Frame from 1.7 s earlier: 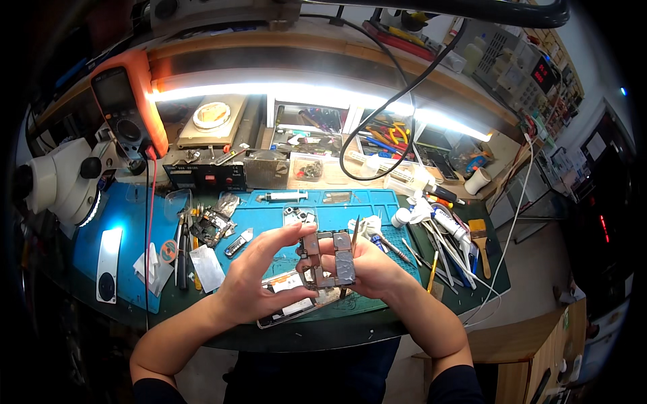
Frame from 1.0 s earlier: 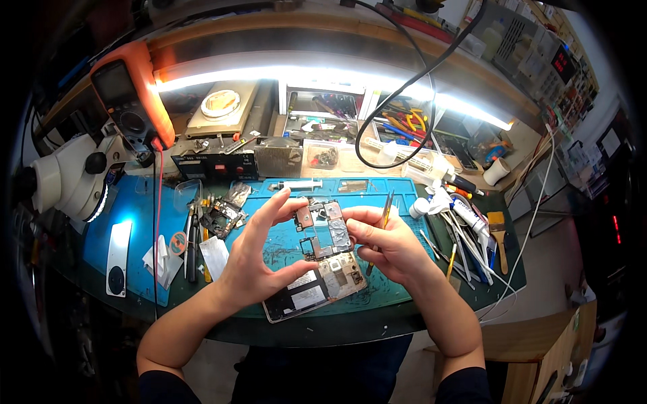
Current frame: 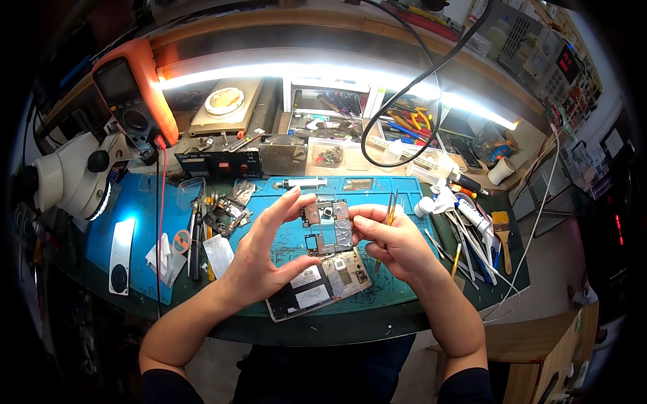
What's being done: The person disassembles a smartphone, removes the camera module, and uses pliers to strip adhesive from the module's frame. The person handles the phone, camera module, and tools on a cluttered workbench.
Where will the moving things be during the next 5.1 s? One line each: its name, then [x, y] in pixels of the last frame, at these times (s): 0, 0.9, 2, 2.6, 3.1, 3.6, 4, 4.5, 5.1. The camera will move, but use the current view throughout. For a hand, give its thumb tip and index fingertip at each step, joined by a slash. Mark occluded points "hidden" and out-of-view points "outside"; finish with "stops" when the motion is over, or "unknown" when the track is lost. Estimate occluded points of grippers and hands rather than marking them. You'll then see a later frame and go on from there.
phone motherboard: [328, 226] [332, 237] [315, 223] [347, 261] [382, 283] stops
opened smartphone body: [317, 286] [317, 286] [317, 286] [317, 286] [326, 287] [311, 305] stops
metal tweezers: [388, 219] [390, 218] [382, 227] [407, 243] [423, 244] [436, 244] hidden hidden hidden
crumpled white wipe: [392, 218] [392, 218] [392, 218] [392, 218] [392, 218] [392, 218] [386, 211] [413, 291] [393, 298]
grey metal shield cover: [344, 232] [346, 248] [312, 240] [345, 278] [398, 301] [382, 303] stops
blue and silver precision screwdrivers: [404, 241] [404, 241] [404, 241] [404, 241] [404, 241] [404, 241] [416, 231] [426, 238] [426, 238]
left hand: [317, 264]/[297, 186] [315, 271]/[307, 187] [316, 259]/[302, 194] [324, 293]/[327, 216] [300, 310]/[299, 251] [361, 236]/[359, 212] [381, 206]/[381, 200] [367, 319]/[370, 297] [364, 312]/[356, 246]
right hand: [357, 217]/[342, 211] [360, 212]/[344, 220] [350, 233]/[336, 227] [382, 243]/[373, 245] [401, 293]/[392, 292] [440, 259]/[443, 250] [421, 249]/[423, 233] [416, 290]/[413, 282] [398, 302]/[394, 291]

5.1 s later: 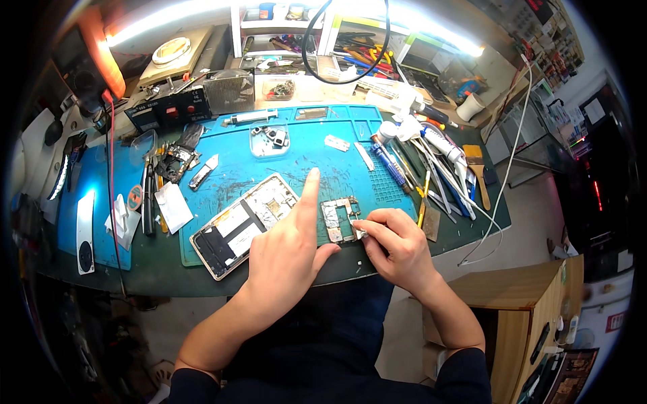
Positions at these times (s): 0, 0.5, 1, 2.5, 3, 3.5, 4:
crumpled white wipe: [361, 232] [363, 239] [389, 224] [361, 231] [359, 246] [363, 251] [449, 168]
left hand: [331, 251]/[311, 173] [333, 250]/[316, 169] [336, 252]/[323, 172] [317, 253]/[326, 181] [321, 253]/[325, 176] [321, 253]/[325, 175] [325, 249]/[330, 173]
right hand: [368, 237]/[361, 224] [373, 239]/[362, 232] [384, 224]/[381, 219] [370, 237]/[364, 225] [367, 248]/[357, 235] [370, 250]/[357, 242] [450, 168]/[453, 167]

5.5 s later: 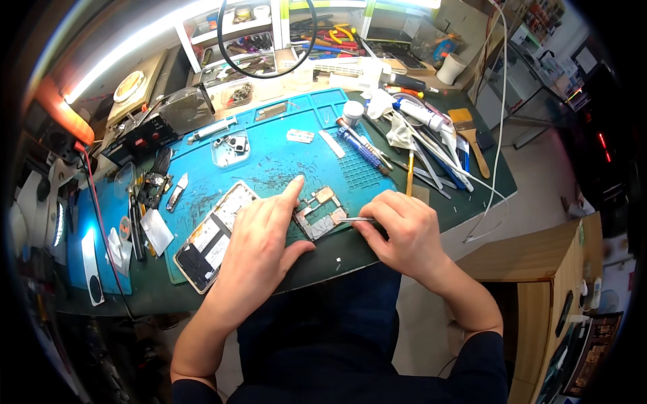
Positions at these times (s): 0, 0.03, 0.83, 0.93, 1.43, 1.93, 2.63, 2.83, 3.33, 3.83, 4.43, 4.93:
phone motherboard: [320, 214] [320, 214] [318, 229] stops
left hand: [308, 248]/[302, 180] [308, 248]/[302, 180] [299, 256]/[324, 190] [299, 255]/[324, 189] [300, 255]/[324, 188] [301, 254]/[329, 183] [300, 258]/[335, 211] [301, 258]/[335, 212] unknown
right hand: [363, 222]/[371, 218] [363, 221]/[371, 218] [362, 227]/[372, 221] [360, 228]/[371, 220] stops

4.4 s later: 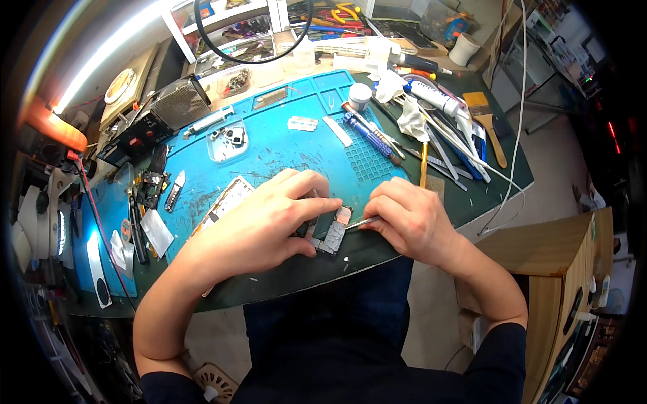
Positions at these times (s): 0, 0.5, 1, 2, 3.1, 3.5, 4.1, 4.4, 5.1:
grey metal shield cover: [334, 236] [334, 236] [334, 236] [332, 237] [295, 217] [299, 217] [266, 161] [242, 148] [250, 116]

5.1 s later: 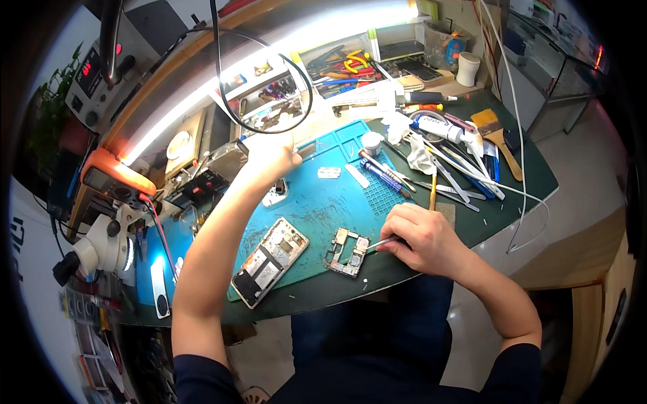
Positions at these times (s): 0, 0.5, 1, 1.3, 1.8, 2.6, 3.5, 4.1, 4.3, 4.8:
opened smartphone body: [270, 262] [270, 262] [270, 262] [270, 262] [270, 262] [270, 262] [284, 238] [334, 149] [331, 152] [316, 170]
metal tweezers: [382, 242] [385, 234] [385, 228] [387, 224] [388, 224] [386, 217] [384, 213] [386, 212] [385, 213] [384, 226]
grey metal shield cover: [287, 170] [290, 155] stops
left hand: [297, 153]/[284, 129] [289, 222]/[270, 233] [368, 281]/[322, 234] [352, 286]/[316, 227] [347, 285]/[306, 234] [347, 288]/[308, 235] [286, 274]/[252, 223] [350, 171]/[309, 139] [336, 170]/[308, 145] [347, 289]/[314, 232]
right hand: [383, 247]/[392, 238] [390, 237]/[394, 231] [399, 229]/[390, 223] [400, 227]/[392, 219] [401, 227]/[393, 218] [409, 225]/[392, 210] [405, 224]/[392, 208] [405, 220]/[395, 207] [406, 221]/[395, 210] [400, 231]/[386, 220]

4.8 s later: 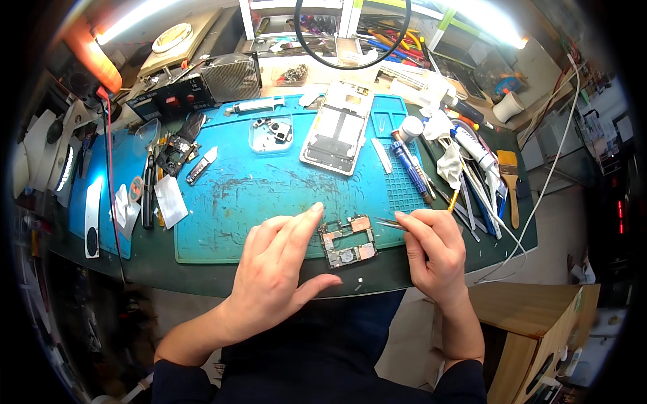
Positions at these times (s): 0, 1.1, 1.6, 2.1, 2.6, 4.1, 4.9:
metal tweezers: [392, 223] [361, 249] [362, 246] [365, 165] [373, 115] [376, 93] [384, 241]
right hand: [405, 234]/[400, 218] [390, 258]/[373, 242] [392, 255]/[376, 239] [396, 186]/[382, 168] [393, 133]/[383, 118] [394, 103]/[385, 94] [409, 258]/[395, 244]

